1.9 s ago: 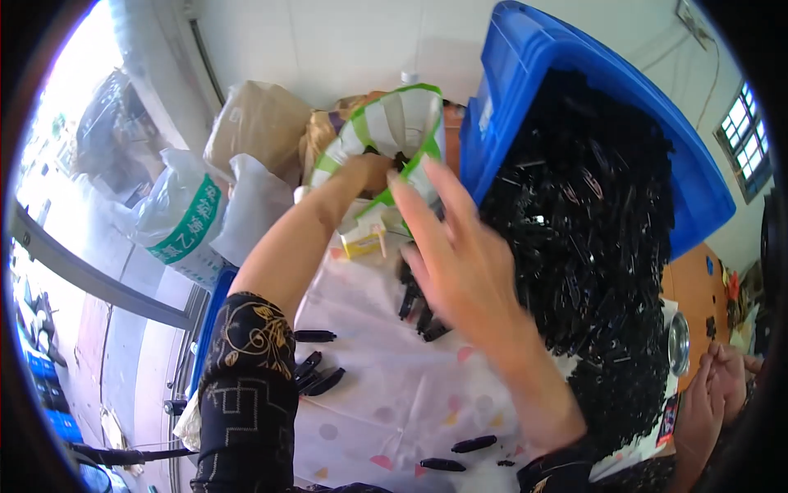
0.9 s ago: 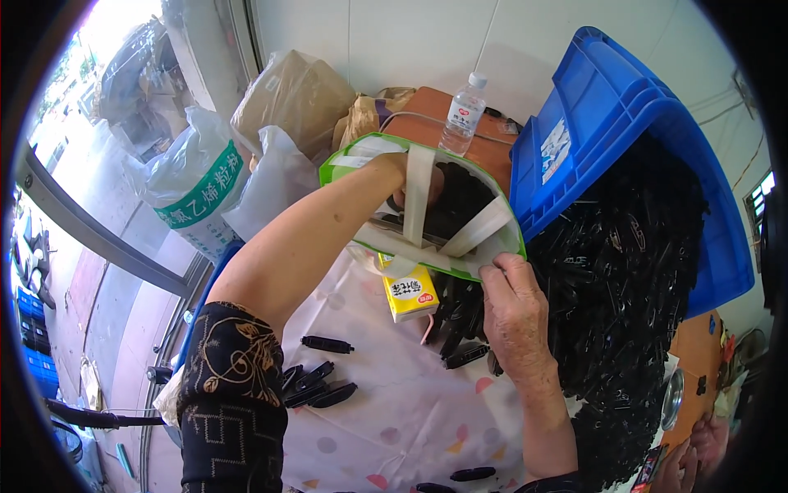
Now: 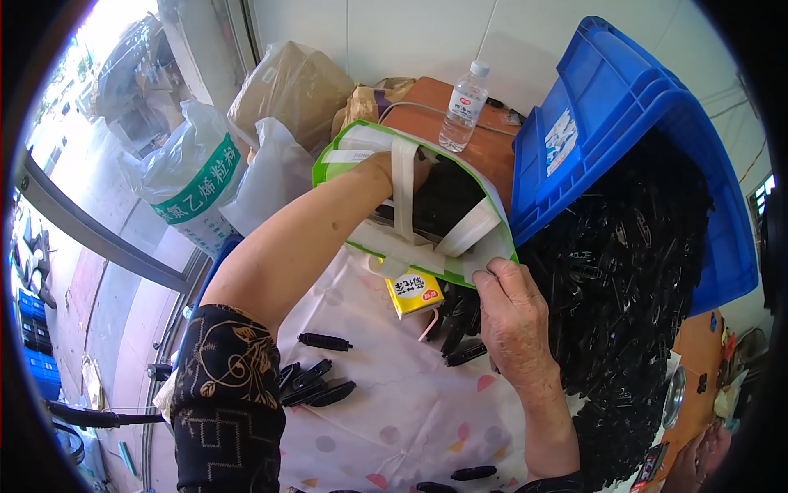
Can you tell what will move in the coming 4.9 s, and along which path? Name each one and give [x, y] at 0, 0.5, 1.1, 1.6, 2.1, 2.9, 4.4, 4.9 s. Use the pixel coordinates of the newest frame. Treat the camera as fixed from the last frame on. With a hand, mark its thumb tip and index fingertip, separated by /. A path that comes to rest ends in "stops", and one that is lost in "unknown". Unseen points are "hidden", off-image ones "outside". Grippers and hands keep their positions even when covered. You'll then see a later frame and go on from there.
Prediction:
green and white striped tote bag: [419, 203] [411, 207] [455, 174] [436, 175] [423, 193] stops
light blue and black glasses case: hidden hidden [421, 139] [360, 301] [362, 408] outside outside outside
left hand: [405, 182]/[419, 172] [411, 203]/[412, 174] [397, 140]/[409, 111] [281, 323]/[309, 293] [313, 417]/[349, 425] outside outside/[495, 491] outside/[502, 490]
right hand: [491, 292]/[485, 277] [487, 285]/[481, 269] [512, 219]/[511, 204] [495, 253]/[487, 209] [443, 401]/[454, 339] outside outside outside

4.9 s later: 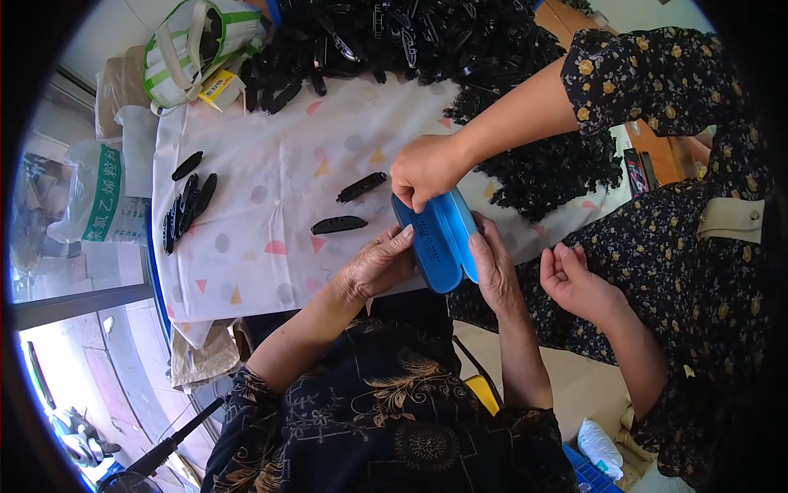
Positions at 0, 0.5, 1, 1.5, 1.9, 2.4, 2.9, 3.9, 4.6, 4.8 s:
light blue and black glasses case: [437, 237] [448, 233] [433, 240] [430, 246] [446, 241] [430, 227] [426, 222] [410, 228] [425, 205] [453, 177]
left hand: [411, 226]/[435, 217] [415, 226]/[441, 218] [404, 235]/[433, 224] [397, 246]/[426, 228] [395, 214]/[442, 220] [384, 202]/[428, 202] [377, 201]/[424, 194] [359, 220]/[413, 202] [398, 213]/[408, 194] [322, 192]/[328, 174]
right hand: [474, 233]/[462, 216] [476, 231]/[468, 213] [466, 255]/[469, 225] [460, 270]/[467, 229] [468, 257]/[466, 223] [447, 242]/[450, 209] [427, 245]/[438, 209] [418, 274]/[426, 230] [425, 249]/[439, 202] [444, 214]/[462, 171]

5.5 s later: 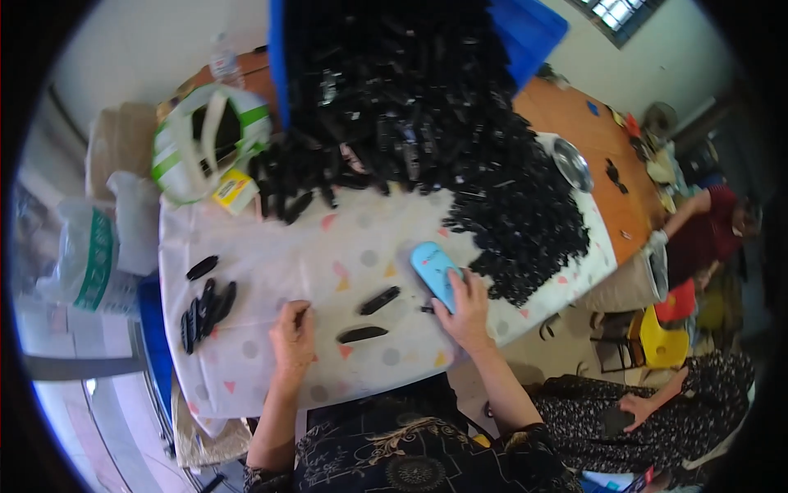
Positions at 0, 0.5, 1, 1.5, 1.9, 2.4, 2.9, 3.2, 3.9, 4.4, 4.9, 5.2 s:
green and white striped tote bag: [209, 138] [209, 138] [209, 138] [234, 118] [235, 124] [241, 123] [249, 125] [238, 131] [233, 117] stops
light blue and black glasses case: [437, 274] [429, 260] [408, 251] [421, 260] stops
white tissue: hidden hidden hidden hidden hidden hidden hidden hidden [210, 203] [213, 370] [238, 427] [247, 419]
left hand: [308, 313]/[307, 309] [303, 306]/[302, 302] [200, 195]/[204, 185] [241, 102]/[253, 102] [267, 117]/[276, 114] [267, 118]/[272, 109] [260, 119]/[264, 115] [239, 111]/[243, 110] [167, 238]/[169, 226] [217, 411]/[212, 398] [245, 447]/[189, 414] [243, 433]/[233, 411]
right hand: [440, 300]/[455, 271] [437, 287]/[448, 258] [395, 261]/[385, 229] [242, 160]/[239, 147] [266, 93]/[255, 94] [271, 92]/[252, 87] [279, 100]/[266, 96] [272, 104]/[262, 98] [233, 134]/[230, 136] [232, 343]/[221, 329] [232, 416]/[228, 417] [234, 396]/[226, 397]

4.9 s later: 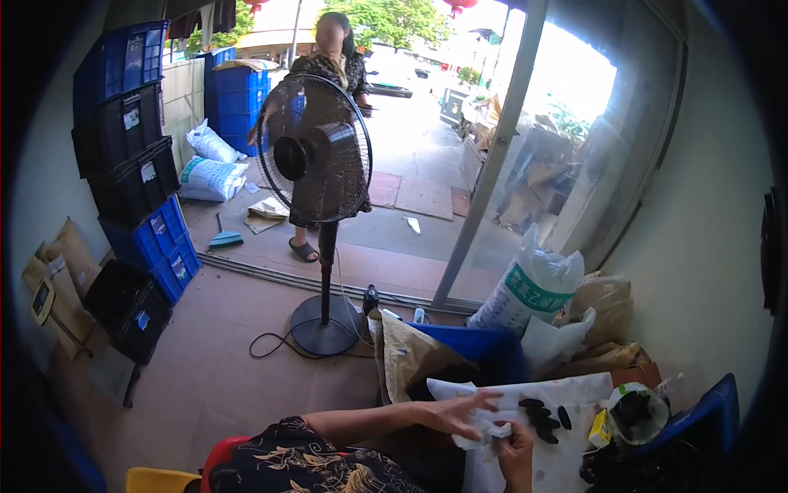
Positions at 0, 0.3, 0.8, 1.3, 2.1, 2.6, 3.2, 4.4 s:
white tissue: [483, 431] [473, 436] [468, 432] [456, 427] [472, 421] [477, 432] [462, 446] [446, 441]
left hand: [477, 436]/[498, 395] [473, 432]/[484, 427] [476, 418]/[480, 422] [463, 414]/[465, 421] [471, 404]/[480, 409] [481, 420]/[484, 427] [472, 435]/[467, 439] [230, 276]/[214, 258]
right hand: [496, 432]/[496, 428] [494, 432]/[492, 424] [500, 429]/[501, 420] [493, 417]/[491, 418] [525, 428]/[514, 424] [505, 427]/[507, 417] [474, 433]/[474, 434] [457, 434]/[453, 433]

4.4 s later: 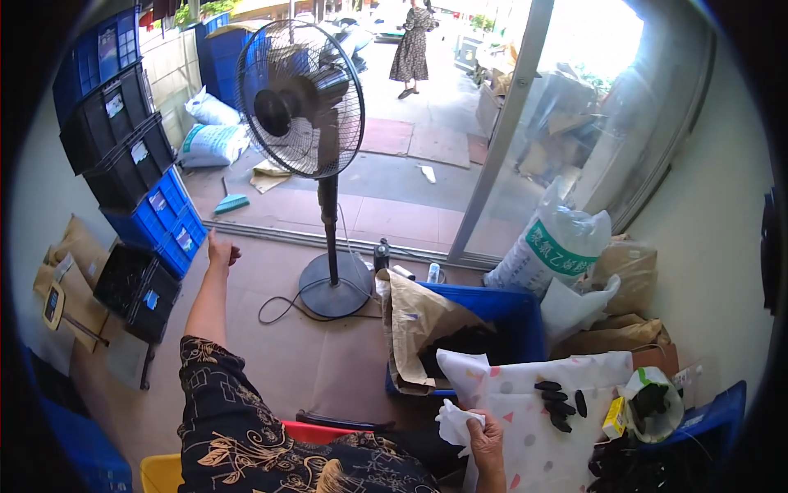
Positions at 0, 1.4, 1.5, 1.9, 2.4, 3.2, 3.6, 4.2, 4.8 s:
white tissue: [457, 425] [461, 445] [460, 448] [477, 459] [484, 454] [478, 455] [480, 458] [496, 463] [495, 472]
left hand: [232, 243]/[216, 226] [471, 448]/[495, 430] [481, 448]/[495, 435] [499, 457]/[497, 457] [505, 443]/[508, 444] [502, 448]/[501, 449] [506, 436]/[492, 452] [496, 413]/[499, 440] [501, 477]/[524, 456]
right hand: [469, 418]/[465, 417] [480, 435]/[482, 427] [489, 436]/[490, 432] [513, 452]/[512, 450] [546, 458]/[512, 450] [511, 453]/[506, 447] [509, 457]/[508, 456] [532, 461]/[528, 460] [520, 462]/[515, 462]

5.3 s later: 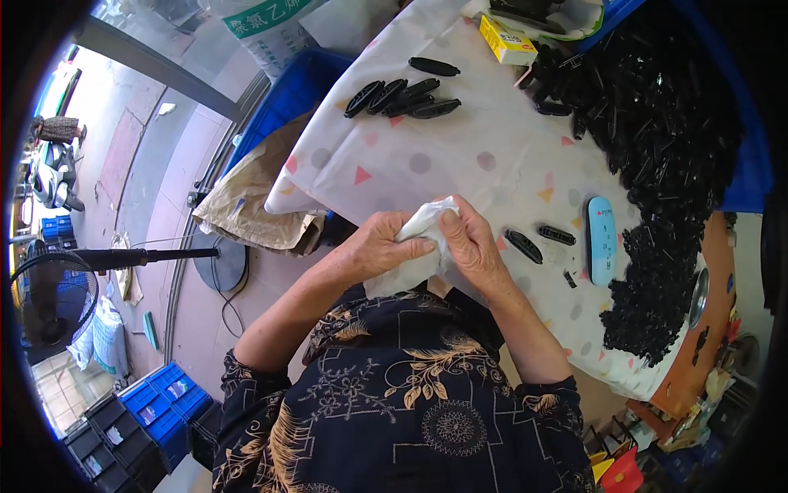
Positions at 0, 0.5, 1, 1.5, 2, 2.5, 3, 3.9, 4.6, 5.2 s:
green and white striped tote bag: [544, 15] [544, 15] [544, 15] [544, 15] [506, 3] outside stops
white tissue: [412, 249] [413, 270] [372, 250] [486, 19] [499, 3] outside outside hidden hidden hidden
small piece of white tissue: hidden hidden [476, 234] [438, 216] [426, 224] [435, 202] [406, 244] [372, 266] [359, 287] [373, 306]
left hand: [433, 246]/[431, 244] [439, 261]/[437, 269] [405, 237]/[406, 232] outside outside [434, 122]/[430, 114] [417, 252]/[426, 235] [376, 281]/[388, 256] [334, 279]/[350, 278] [330, 292]/[347, 287]
right hand: [441, 213]/[431, 215] [433, 232]/[430, 235] [463, 211]/[455, 216] [427, 200]/[415, 208] [414, 211]/[399, 216] [425, 184]/[414, 182] [404, 251]/[404, 208] [383, 268]/[380, 258] [384, 297]/[384, 301] [413, 310]/[408, 315]

